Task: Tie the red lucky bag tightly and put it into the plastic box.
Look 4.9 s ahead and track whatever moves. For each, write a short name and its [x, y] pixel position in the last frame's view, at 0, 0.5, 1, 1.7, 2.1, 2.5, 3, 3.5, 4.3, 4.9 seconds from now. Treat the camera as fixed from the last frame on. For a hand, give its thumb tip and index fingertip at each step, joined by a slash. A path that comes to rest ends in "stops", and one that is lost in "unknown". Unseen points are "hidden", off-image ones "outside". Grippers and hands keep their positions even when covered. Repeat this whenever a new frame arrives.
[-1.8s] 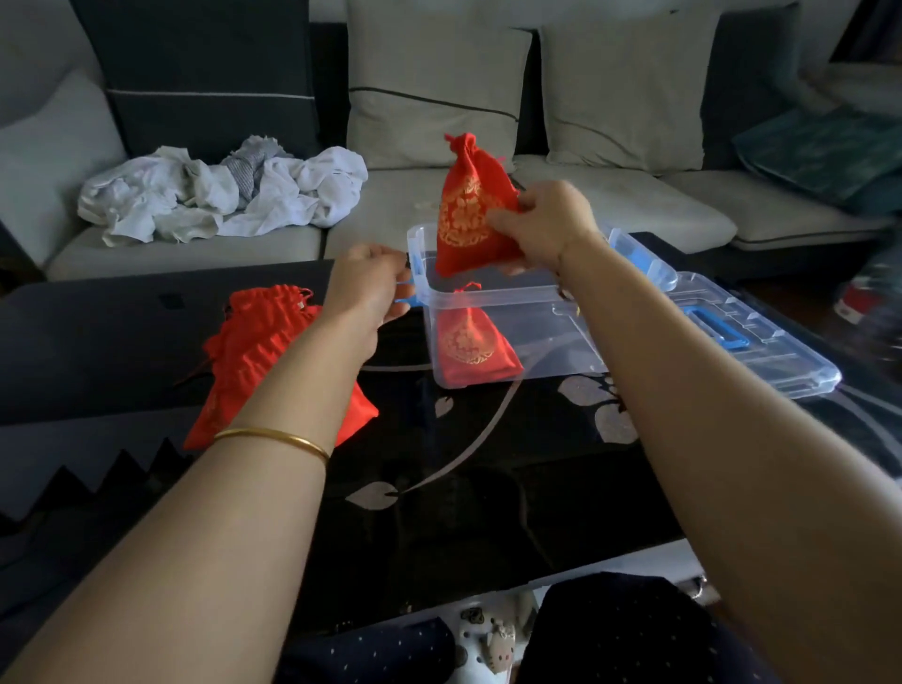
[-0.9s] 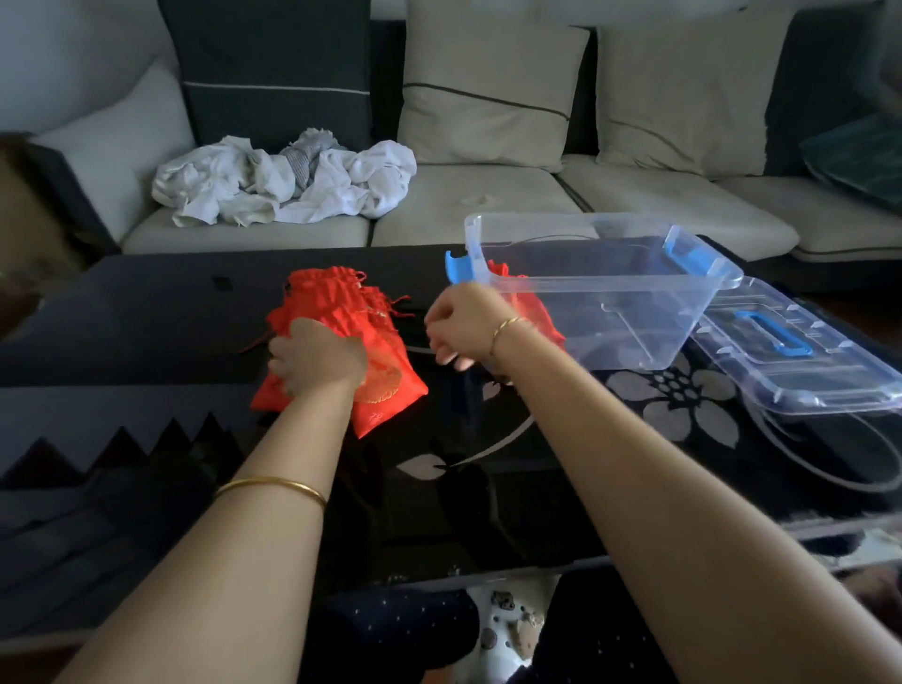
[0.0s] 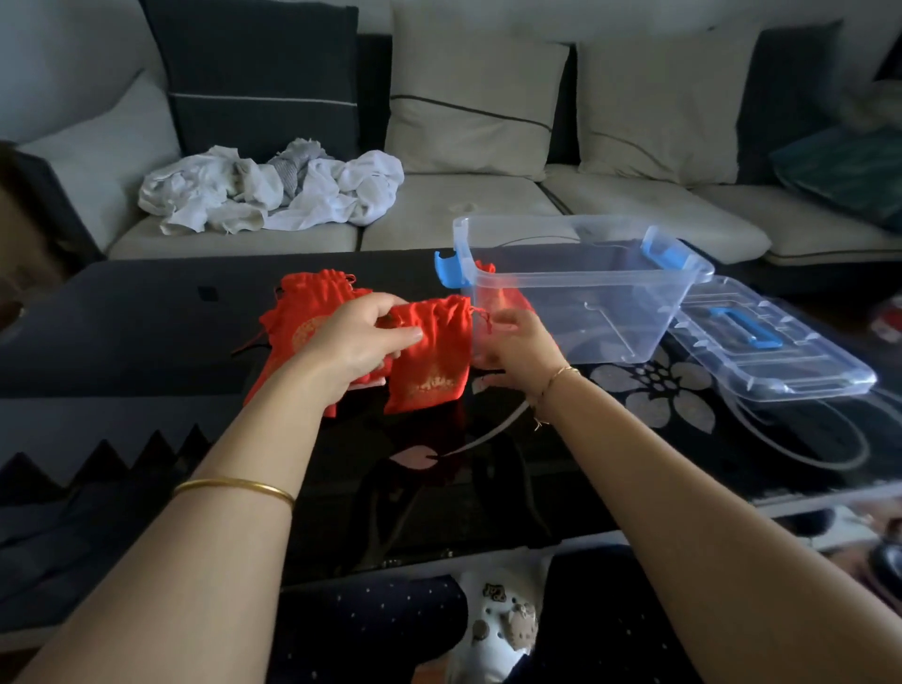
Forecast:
red drawstring bag with gold emblem: [430, 355] [462, 364] [461, 362] [452, 348] [460, 376] [460, 381] [452, 381] [446, 390] [462, 381] [468, 385]
left hand: [420, 331]/[424, 320] [447, 336]/[453, 324] [381, 318]/[399, 317] [342, 290]/[349, 293] [448, 254]/[466, 268] [493, 282]/[494, 291] [464, 295]/[468, 287] [461, 280]/[488, 252] [417, 269]/[432, 307] [463, 330]/[461, 288]
right hand: [480, 343]/[479, 321] [519, 329]/[510, 345] [536, 322]/[525, 335] [572, 321]/[576, 320] [522, 240]/[509, 265] [514, 241]/[492, 268] [480, 313]/[492, 339] [463, 300]/[455, 309] [516, 266]/[513, 302] [504, 263]/[511, 300]

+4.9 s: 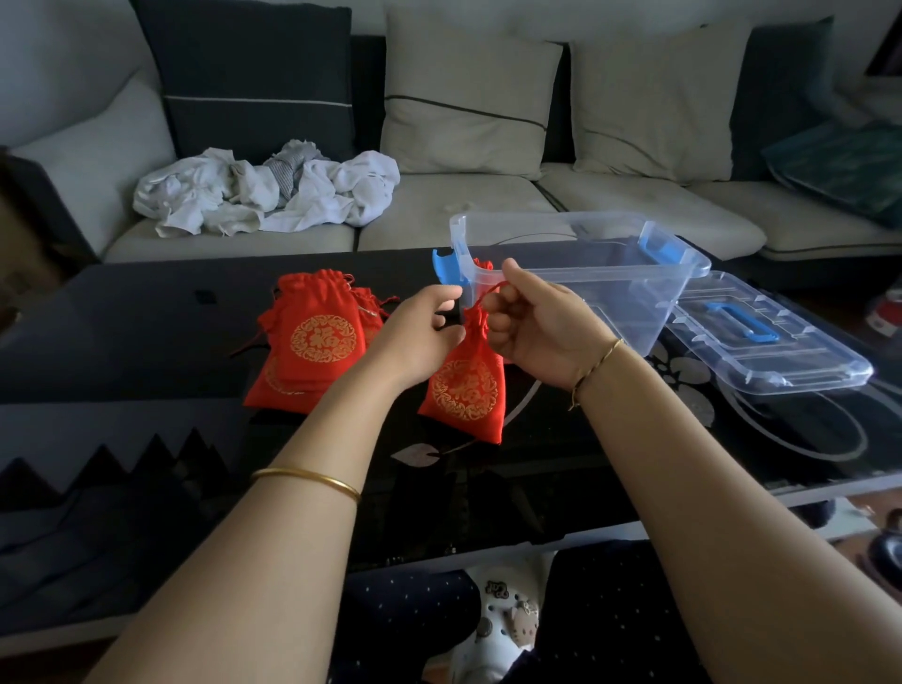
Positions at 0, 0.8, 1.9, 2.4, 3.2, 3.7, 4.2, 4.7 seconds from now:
red drawstring bag with gold emblem: [467, 381] [463, 381] [456, 385] [453, 383] [450, 374] [461, 380] [461, 371] [462, 371]
left hand: [461, 326]/[459, 285] [394, 298]/[405, 304] [493, 285]/[481, 308] [451, 284]/[457, 293] [422, 269]/[417, 259] [471, 309]/[471, 298] [425, 299]/[426, 305] [428, 305]/[434, 306]
right hand: [501, 259]/[508, 296] [532, 282]/[540, 295] [502, 260]/[480, 269] [502, 303]/[476, 296] [458, 308]/[464, 325] [470, 309]/[479, 316] [504, 310]/[504, 323] [442, 395]/[460, 370]

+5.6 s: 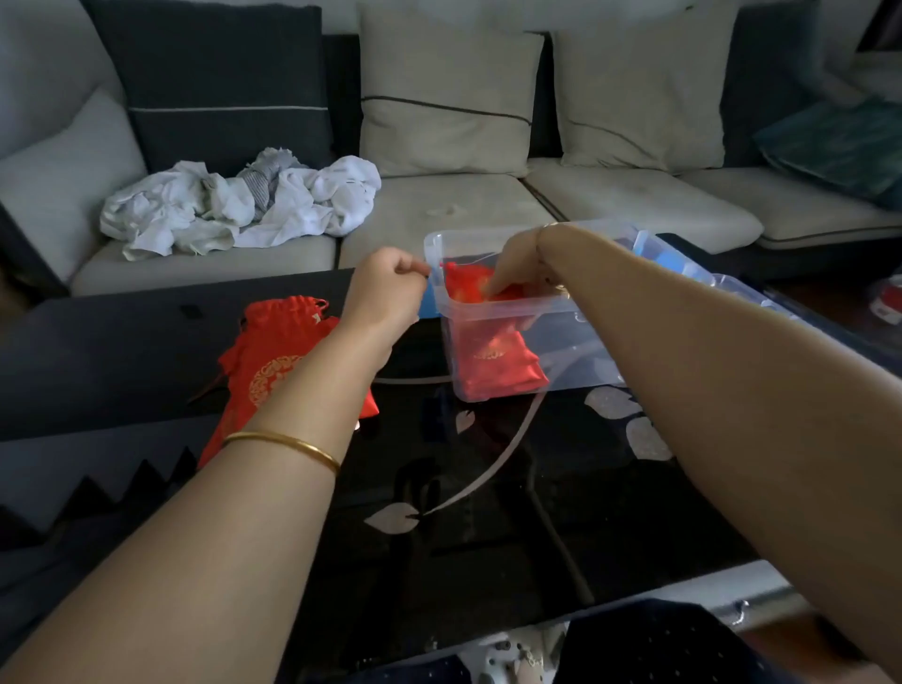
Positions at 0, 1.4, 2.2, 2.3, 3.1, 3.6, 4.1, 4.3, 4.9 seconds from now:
red drawstring bag with gold emblem: [482, 293] [456, 355] stops
red drawstring bag with gold emblem: [278, 368] [317, 370] [409, 418] [408, 419] [423, 399] [417, 437] [440, 447] [436, 441] [451, 456]
left hand: [412, 272]/[430, 265] [297, 375]/[296, 369] [377, 374]/[381, 354] [362, 357]/[369, 341] [269, 340]/[303, 374] [406, 307]/[424, 317] [430, 329]/[446, 341] [417, 324]/[432, 333] [426, 336]/[447, 314]
right hand: [486, 303]/[500, 315] [340, 385]/[342, 367] [480, 372]/[469, 385] [478, 369]/[468, 386] [548, 351]/[539, 362] [484, 290]/[465, 313] [446, 314]/[427, 353] [438, 323]/[434, 356] [442, 338]/[416, 344]

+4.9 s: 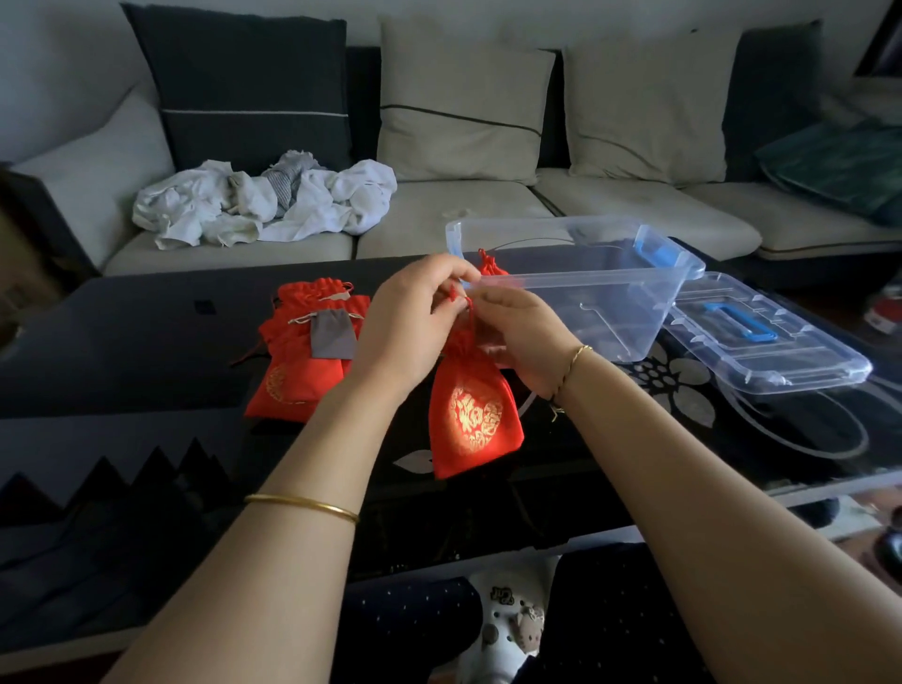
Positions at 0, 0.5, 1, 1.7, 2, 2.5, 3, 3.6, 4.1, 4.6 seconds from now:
red drawstring bag with gold emblem: [472, 406] [461, 404] [465, 377] [467, 375] [483, 370] [485, 377] [449, 381] [486, 388] [471, 384] [468, 378]
left hand: [456, 295]/[475, 277] [455, 288]/[463, 240] [416, 281]/[440, 287] [397, 274]/[409, 297] [482, 324]/[482, 333] [462, 315]/[469, 326] [447, 315]/[455, 322] [469, 306]/[479, 299] [469, 313]/[466, 306] [438, 305]/[439, 312]
right hand: [469, 301]/[446, 305] [467, 305]/[450, 311] [510, 272]/[502, 303] [512, 291]/[506, 311] [495, 257]/[484, 288] [478, 315]/[470, 315] [446, 330]/[449, 321] [472, 324]/[479, 332] [468, 321]/[467, 325] [498, 319]/[495, 310]

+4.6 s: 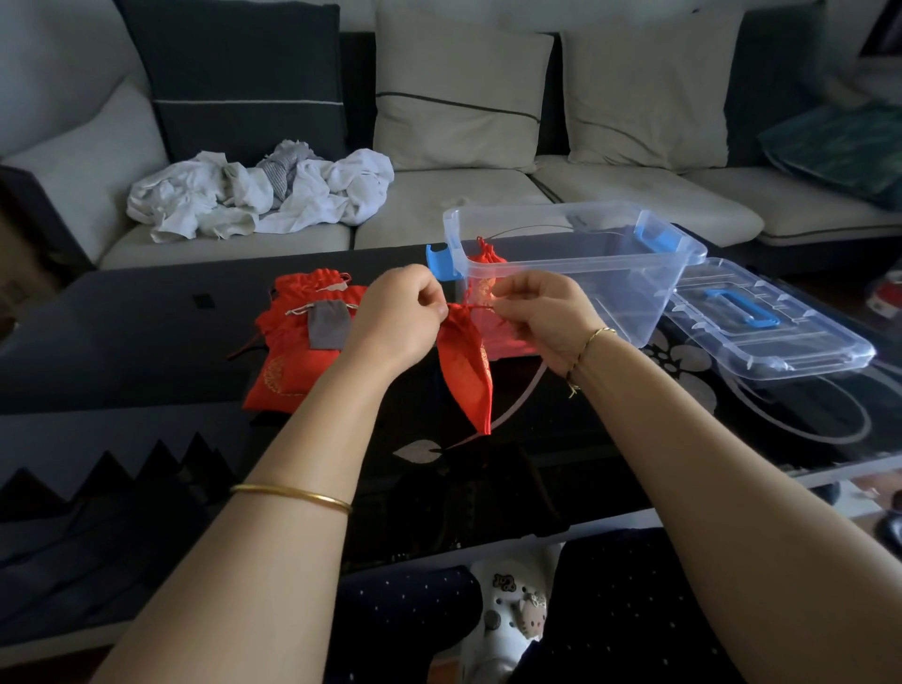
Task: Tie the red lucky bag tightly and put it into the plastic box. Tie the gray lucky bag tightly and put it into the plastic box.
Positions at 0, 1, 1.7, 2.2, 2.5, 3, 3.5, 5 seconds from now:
red drawstring bag with gold emblem: [467, 367] [523, 341] [499, 242] [500, 270] stops
small gray drawstring bag: [328, 326] [328, 326] [328, 326] [328, 326] [328, 317] [348, 336] [418, 347] [486, 297]
left hand: [436, 294]/[437, 300] [431, 266]/[443, 266] [414, 263]/[422, 258] [385, 280]/[397, 283] [337, 313]/[322, 328] [319, 331]/[334, 323] [394, 326]/[393, 294] [406, 291]/[414, 293]
right hand: [497, 307]/[494, 297] [513, 327]/[519, 321] [491, 246]/[504, 254] [506, 253]/[518, 261] [468, 218]/[453, 209] [366, 345]/[366, 347] [422, 331]/[428, 329] [510, 329]/[504, 350]

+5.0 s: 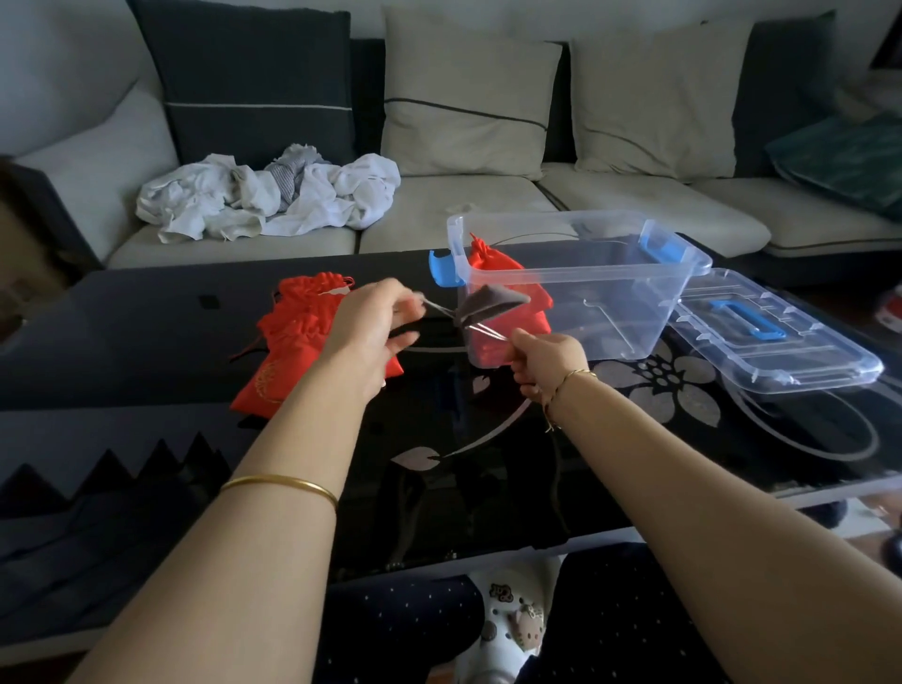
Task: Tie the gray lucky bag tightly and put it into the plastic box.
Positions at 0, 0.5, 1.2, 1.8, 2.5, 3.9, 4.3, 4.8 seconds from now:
small gray drawstring bag: [488, 305] [453, 309] [464, 341] [472, 368] [456, 375] [471, 374] [480, 368] [491, 373]
left hand: [407, 297]/[415, 299] [416, 301]/[428, 311] [454, 330]/[460, 330] [468, 336]/[468, 343] [451, 333]/[445, 328] [454, 310]/[456, 307] [462, 314]/[460, 317] [459, 302]/[454, 341]
right hand: [512, 336]/[506, 358] [502, 310]/[491, 338] [506, 299]/[490, 329] [469, 339]/[461, 354] [456, 336]/[460, 342] [462, 326]/[446, 325] [482, 304]/[474, 317] [513, 328]/[506, 349]

